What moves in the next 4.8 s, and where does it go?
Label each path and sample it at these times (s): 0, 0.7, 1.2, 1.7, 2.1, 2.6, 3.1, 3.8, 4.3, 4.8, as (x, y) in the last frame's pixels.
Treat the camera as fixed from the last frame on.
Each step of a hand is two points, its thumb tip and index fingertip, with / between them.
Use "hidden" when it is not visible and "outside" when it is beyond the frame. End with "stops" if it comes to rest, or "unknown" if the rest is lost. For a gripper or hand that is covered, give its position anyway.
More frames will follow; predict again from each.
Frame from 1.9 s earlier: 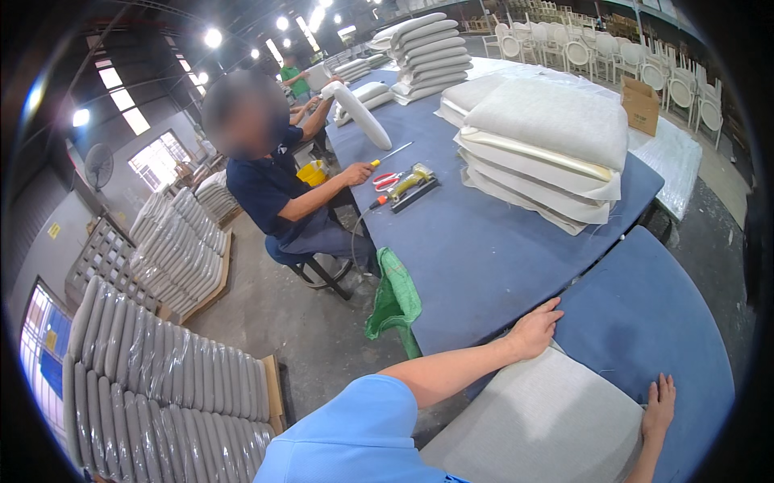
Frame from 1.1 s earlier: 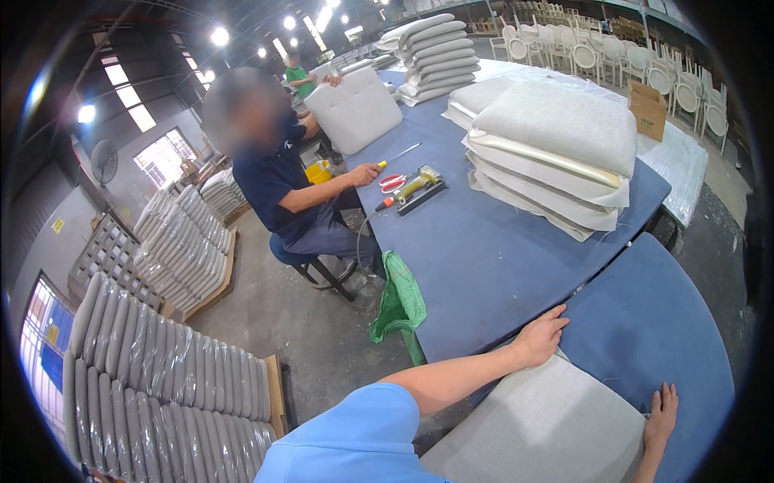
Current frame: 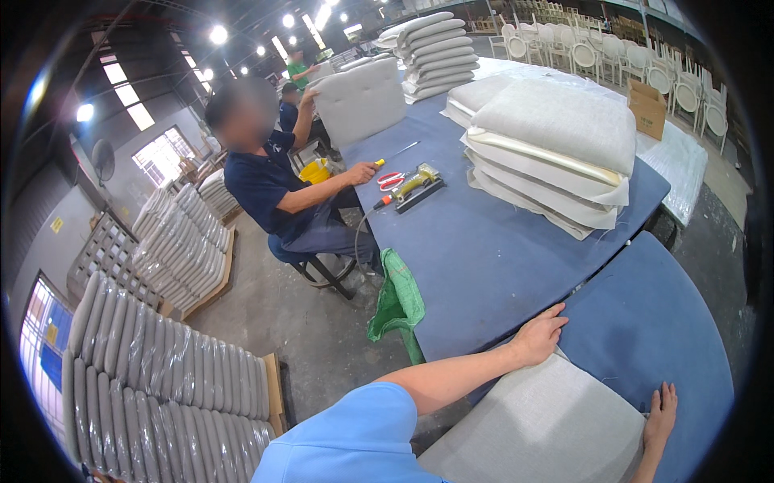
light gray seat cushion: (542, 435) (548, 436) (545, 445) outside outside hidden outside hidden hidden hidden
left hand: (557, 330)/(564, 317) (559, 319)/(565, 309) (540, 339)/(530, 324) (557, 397)/(591, 359) (586, 477)/(628, 427) outside outside/(595, 466) (651, 450)/(685, 432) unknown
right hand: (657, 392)/(664, 385) (663, 420)/(669, 415) (634, 467)/(630, 473) unknown

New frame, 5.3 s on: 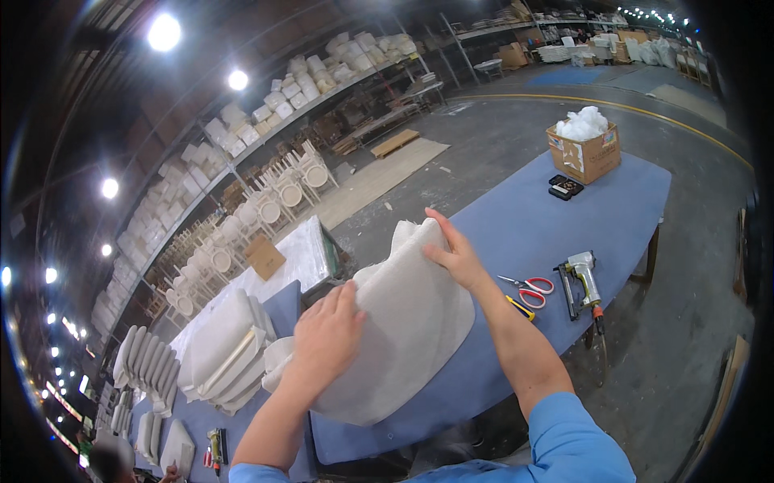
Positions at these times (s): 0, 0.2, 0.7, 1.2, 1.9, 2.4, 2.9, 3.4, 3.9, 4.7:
light gray seat cushion: (389, 332) (398, 339) (401, 342) (395, 348) (409, 349) (397, 364) (408, 371) (412, 365) (408, 341) (397, 330)
left hand: (363, 316)/(346, 282) (394, 305)/(369, 288) (393, 294)/(374, 299) (402, 297)/(386, 292) (300, 387)/(326, 377) (333, 443)/(341, 413) (406, 432)/(407, 417) (421, 422)/(405, 427) (394, 388)/(379, 404) (373, 369)/(366, 385)
right hand: (421, 247)/(422, 211) (418, 263)/(414, 215) (425, 257)/(426, 246) (438, 251)/(435, 244) (497, 222)/(492, 239) (502, 261)/(481, 259) (481, 345)/(482, 335) (465, 369)/(461, 363) (448, 342)/(445, 329) (417, 349)/(400, 347)

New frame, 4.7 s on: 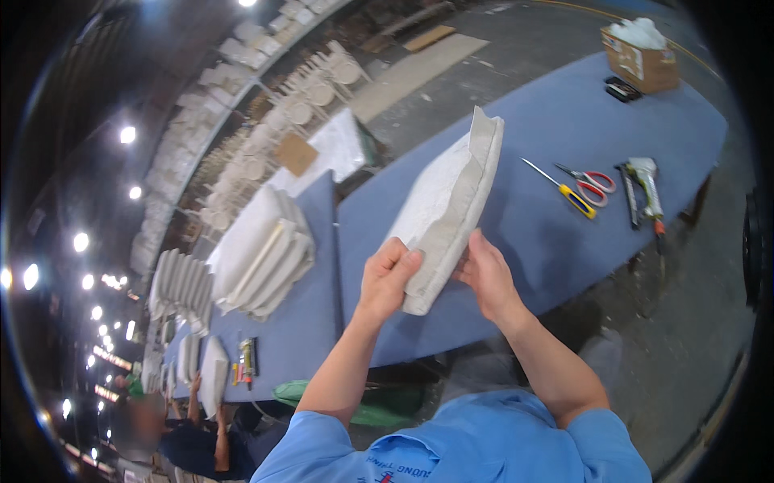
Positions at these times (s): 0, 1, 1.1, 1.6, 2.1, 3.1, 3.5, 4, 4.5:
light gray seat cushion: (445, 208) (457, 216) (450, 206) (452, 221) (472, 242) (468, 238) (462, 235) (409, 185) (374, 217)
yellow-handled screwdriver: (566, 192) (566, 192) (566, 192) (566, 192) (566, 195) (598, 257) (587, 196) stops
left hand: (417, 253)/(408, 272) (449, 268)/(436, 278) (421, 255)/(416, 269) (447, 279)/(440, 289) (489, 316)/(477, 320) (489, 325)/(483, 314) (494, 318)/(513, 285) (330, 228)/(309, 212) (264, 244)/(273, 239)
right hand: (470, 231)/(448, 228) (480, 239)/(475, 258) (469, 226)/(459, 243) (542, 213)/(540, 211) (569, 209)/(576, 201) (595, 271)/(605, 250) (577, 228)/(583, 211) (348, 194)/(345, 164) (388, 87)/(395, 95)

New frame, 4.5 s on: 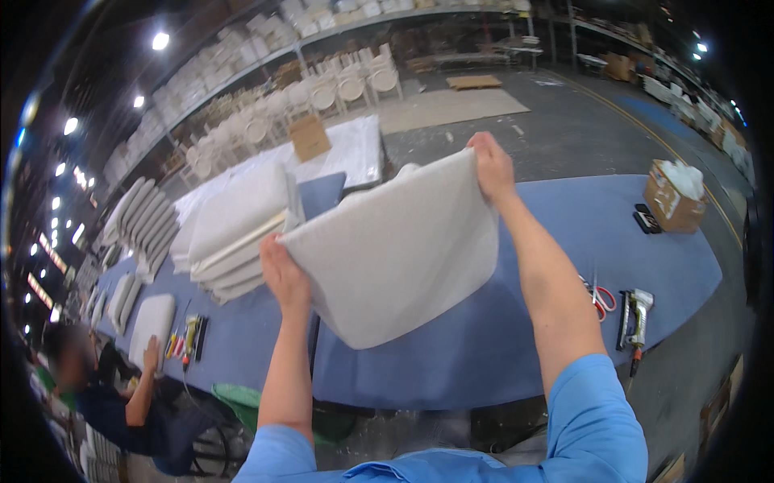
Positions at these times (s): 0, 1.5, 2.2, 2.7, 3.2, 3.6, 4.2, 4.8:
light gray seat cushion: (393, 254) (430, 267) (462, 289) (459, 318) (475, 314) stops
yellow-handled screwdriver: (594, 302) (594, 302) (594, 302) (594, 302) (591, 309) (588, 306) (571, 387) (533, 450)
left hand: (271, 240)/(280, 235) (300, 283)/(309, 273) (325, 313)/(356, 306) (407, 349)/(413, 332) (452, 393)/(441, 383) (445, 389)/(432, 390) (459, 380)/(444, 384) (457, 390)/(443, 389)
right hand: (472, 135)/(469, 144) (567, 164)/(556, 184) (579, 228)/(570, 245) (566, 268)/(554, 271) (578, 316)/(592, 307) (576, 311)/(590, 304) (563, 390)/(562, 380) (529, 460)/(531, 445)

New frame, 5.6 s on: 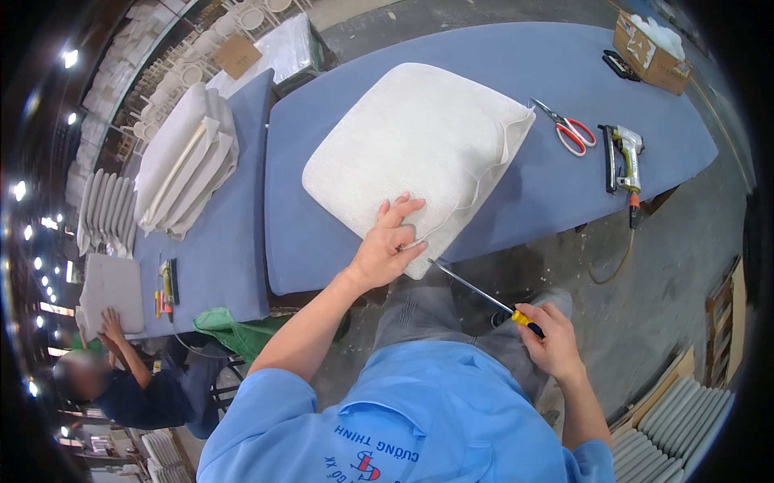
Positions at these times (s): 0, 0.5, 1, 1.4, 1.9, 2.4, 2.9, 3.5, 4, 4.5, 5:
yellow-handled screwdriver: (516, 315) (528, 306) (532, 300) (509, 315) (508, 312) (521, 306) (515, 299) stops
right hand: (521, 329)/(520, 306) (541, 319)/(534, 294) (547, 318)/(530, 292) (514, 324)/(515, 305) (511, 322)/(506, 303) (523, 315)/(521, 295) (516, 310)/(514, 290) (518, 306)/(514, 289) (509, 310)/(506, 294) (516, 314)/(515, 296) (514, 311)/(512, 293)

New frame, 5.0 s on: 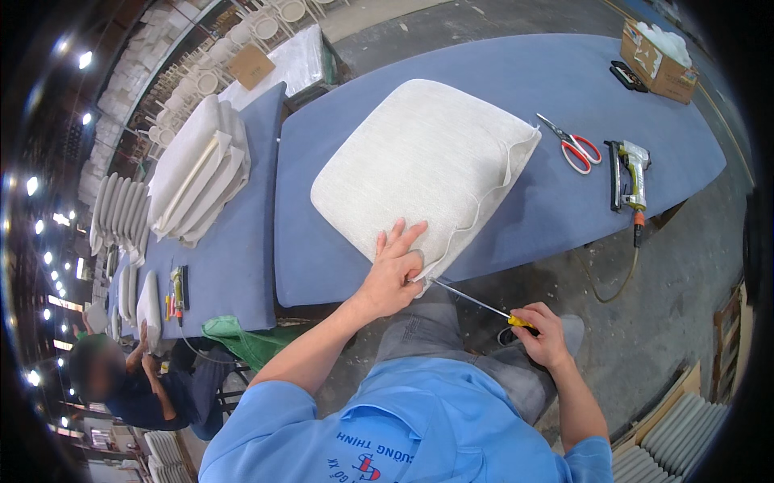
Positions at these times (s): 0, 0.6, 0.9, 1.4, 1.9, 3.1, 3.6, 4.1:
yellow-handled screwdriver: (513, 320) (511, 320) (506, 319) (505, 312) (499, 338) (552, 340) (532, 357) (518, 372)
left hand: (415, 281)/(407, 275) (415, 281)/(407, 274) (414, 280)/(406, 275) (413, 277)/(403, 274) (416, 277)/(403, 273) (415, 303)/(407, 300) (430, 268)/(415, 264) (438, 307)/(441, 306)
right hand: (514, 329)/(513, 312) (513, 330)/(512, 312) (507, 329)/(504, 313) (502, 320)/(504, 313) (499, 331)/(494, 342) (549, 346)/(551, 344) (528, 369)/(532, 348) (515, 383)/(518, 361)

